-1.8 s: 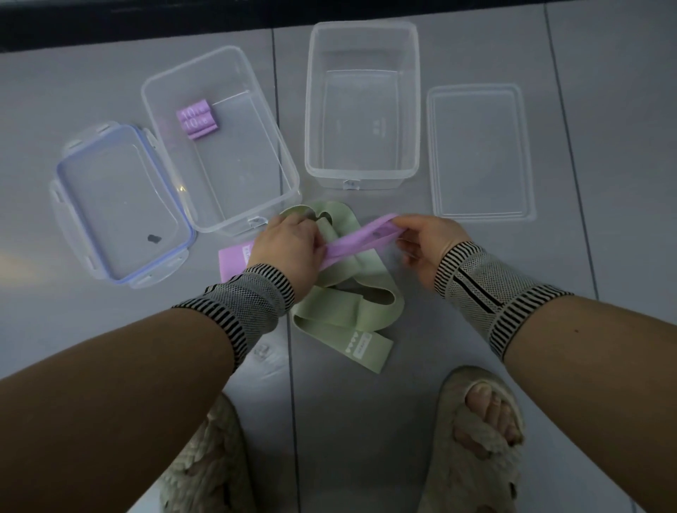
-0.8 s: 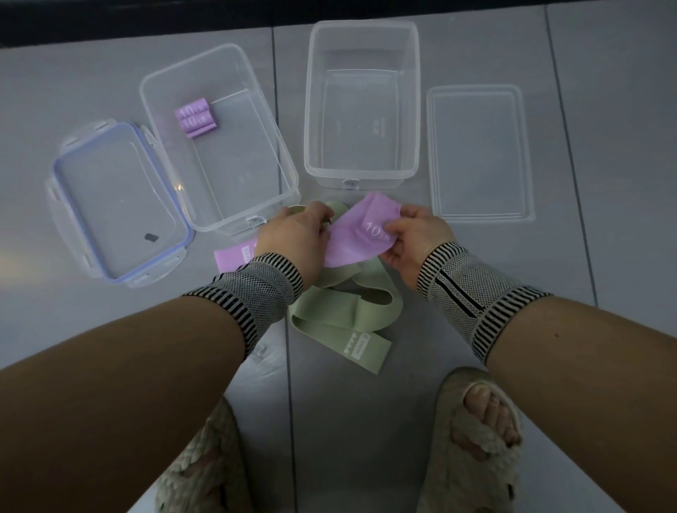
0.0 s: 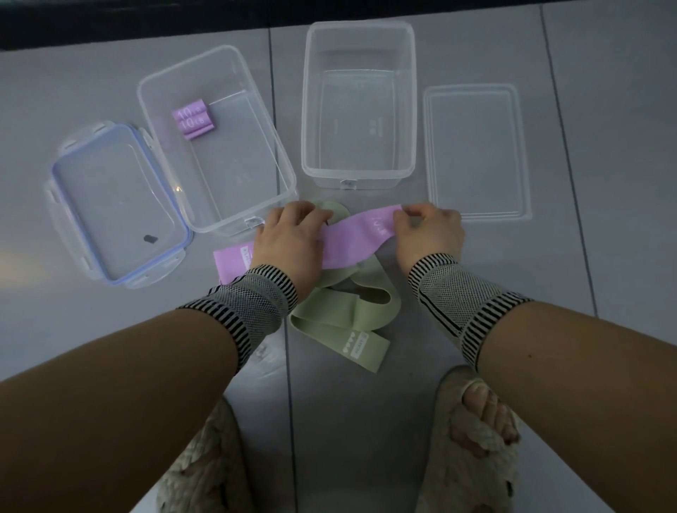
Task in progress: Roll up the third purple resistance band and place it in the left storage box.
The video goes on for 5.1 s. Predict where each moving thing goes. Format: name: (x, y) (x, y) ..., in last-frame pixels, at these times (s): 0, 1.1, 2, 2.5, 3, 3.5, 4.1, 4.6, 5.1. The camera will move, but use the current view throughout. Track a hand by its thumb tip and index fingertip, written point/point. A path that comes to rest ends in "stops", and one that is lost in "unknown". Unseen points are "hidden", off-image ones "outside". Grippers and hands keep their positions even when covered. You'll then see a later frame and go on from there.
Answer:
purple resistance band: (329, 246) (286, 250) hidden hidden hidden hidden hidden hidden hidden
left hand: (317, 236)/(327, 206) (223, 250)/(216, 214) unknown
right hand: (400, 206)/(407, 207) (264, 268)/(273, 215) unknown

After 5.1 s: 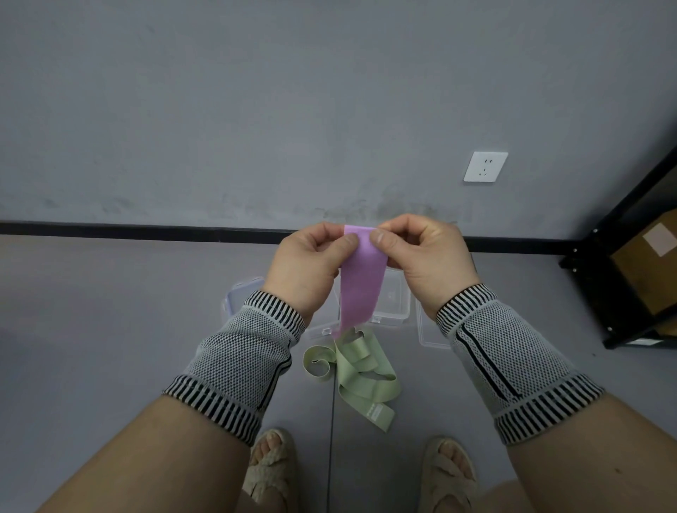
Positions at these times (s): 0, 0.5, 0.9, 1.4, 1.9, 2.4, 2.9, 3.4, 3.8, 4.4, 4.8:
purple resistance band: (361, 277) (357, 302) (357, 294) (351, 314) (357, 302) (362, 304) (361, 303) (365, 299) (369, 304) (371, 291) (365, 290)
left hand: (362, 236)/(365, 239) (360, 238)/(364, 242) (364, 246)/(368, 251) (356, 245)/(363, 261) (366, 241)/(370, 256) (362, 251)/(368, 255) (365, 252)/(370, 250) (361, 248)/(364, 242) (369, 247)/(366, 245) (369, 250)/(362, 234) (363, 250)/(362, 242)
right hand: (370, 236)/(371, 238) (367, 240)/(367, 237) (367, 245)/(363, 241) (366, 251)/(360, 251) (366, 243)/(362, 245) (365, 257)/(371, 249) (365, 254)/(370, 245) (369, 239)/(372, 247) (369, 244)/(374, 243) (378, 234)/(380, 235) (379, 239)/(383, 234)

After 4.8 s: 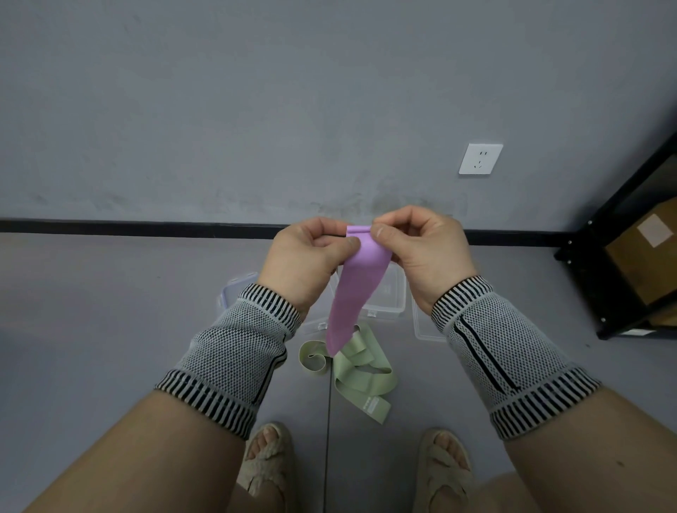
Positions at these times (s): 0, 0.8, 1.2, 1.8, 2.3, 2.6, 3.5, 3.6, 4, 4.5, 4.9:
purple resistance band: (357, 285) (360, 280) (348, 283) (342, 280) (360, 276) (350, 281) (358, 269) (347, 265) (339, 269) (336, 278) (342, 266)
left hand: (354, 244)/(353, 236) (347, 237)/(348, 230) (342, 237)/(341, 228) (345, 235)/(344, 228) (351, 236)/(350, 232) (347, 238)/(346, 227) (346, 232)/(345, 227) (343, 231)/(342, 224) (337, 235)/(347, 221) (342, 240)/(344, 232) (336, 255)/(340, 250)
right hand: (371, 233)/(374, 228) (367, 238)/(370, 230) (361, 236)/(373, 221) (367, 235)/(372, 218) (367, 237)/(371, 228) (363, 234)/(365, 229) (364, 241)/(369, 231) (361, 245)/(367, 234) (355, 248)/(359, 248) (349, 255)/(360, 247) (373, 245)/(384, 238)

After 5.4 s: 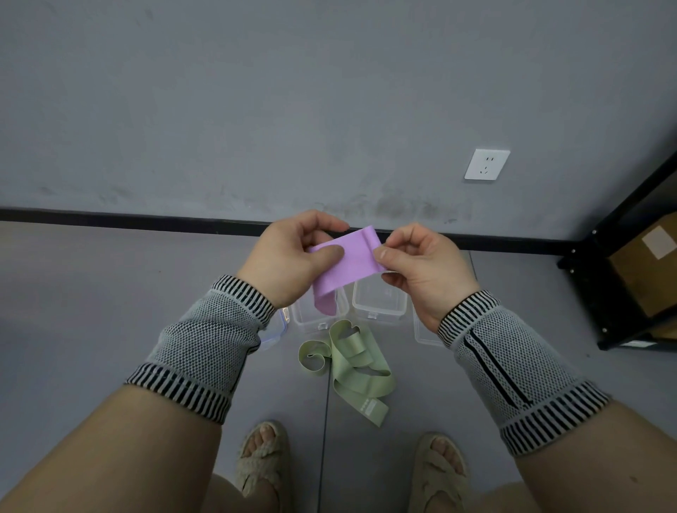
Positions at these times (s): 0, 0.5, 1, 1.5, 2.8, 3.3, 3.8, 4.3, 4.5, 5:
purple resistance band: (344, 262) (341, 271) (332, 266) (333, 271) (343, 273) (333, 273) (337, 273) (342, 283) (354, 269) (357, 265)
left hand: (336, 250)/(348, 233) (351, 242)/(356, 233) (339, 241)/(341, 234) (345, 248)/(344, 238) (352, 247)/(350, 241) (339, 244)/(344, 236) (341, 236)/(350, 230) (352, 248)/(357, 244) (339, 253)/(345, 251) (341, 257)/(347, 249)
right hand: (372, 253)/(386, 247) (350, 263)/(364, 254) (353, 277)/(348, 248) (353, 281)/(344, 251) (348, 273)/(365, 258) (355, 275)/(345, 248) (362, 265)/(356, 245) (354, 274)/(349, 265) (377, 256)/(368, 255) (387, 249)/(382, 255)

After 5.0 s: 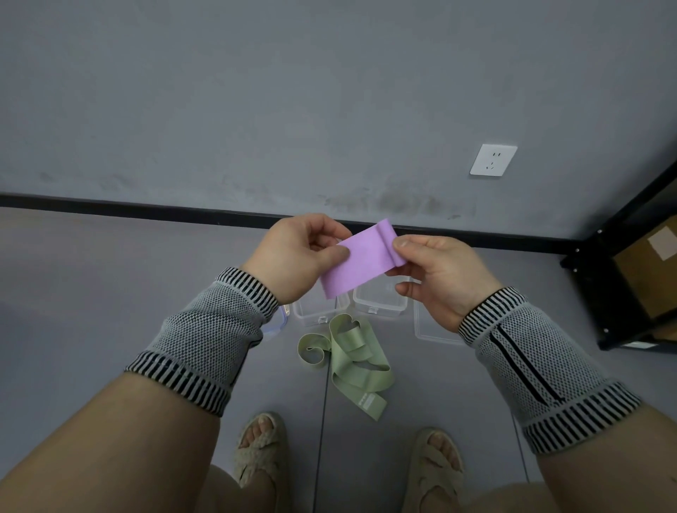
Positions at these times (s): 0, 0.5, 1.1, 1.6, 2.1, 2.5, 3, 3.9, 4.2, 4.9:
purple resistance band: (360, 259) (352, 261) (355, 255) (341, 261) (341, 268) (346, 277) stops
left hand: (344, 250)/(351, 242) (343, 245)/(344, 248) (349, 237)/(374, 219) (349, 242)/(353, 234) (354, 252)/(348, 241) (365, 257)/(344, 238) (350, 254)/(337, 237) (353, 258)/(341, 237) (350, 260)/(339, 243) (350, 257)/(336, 240)
right hand: (391, 243)/(386, 249) (371, 245)/(372, 246) (360, 250)/(371, 246) (359, 268)/(356, 248) (347, 295)/(350, 229) (356, 292)/(352, 251) (344, 299)/(344, 235) (343, 301)/(341, 237) (347, 302)/(343, 246) (351, 297)/(349, 226)

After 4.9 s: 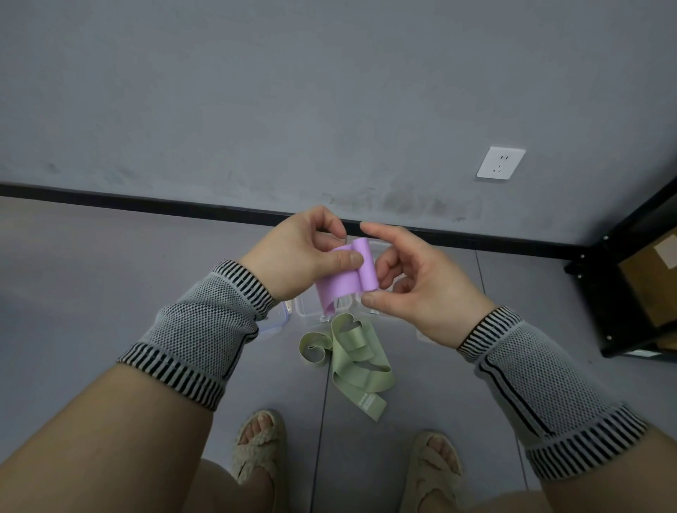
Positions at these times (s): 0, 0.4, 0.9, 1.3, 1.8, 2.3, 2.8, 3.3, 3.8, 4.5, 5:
purple resistance band: (348, 274) (349, 279) (359, 275) (348, 268) (356, 276) (351, 273) (351, 270) (356, 263) (360, 257) (364, 253) (367, 254)
left hand: (358, 256)/(344, 240) (364, 261)/(347, 249) (377, 254)/(350, 237) (373, 259)/(349, 236) (377, 259)/(351, 242) (368, 267)/(355, 247) (376, 264)/(353, 242) (350, 254)/(351, 234) (351, 245)/(344, 224) (376, 250)/(358, 225) (364, 247)/(357, 223)
right hand: (358, 298)/(357, 226) (359, 301)/(356, 243) (364, 286)/(359, 247) (354, 296)/(359, 230) (363, 283)/(358, 249) (356, 302)/(353, 243) (355, 297)/(354, 226) (363, 291)/(366, 234) (369, 284)/(372, 234) (362, 282)/(371, 217) (362, 281)/(370, 228)

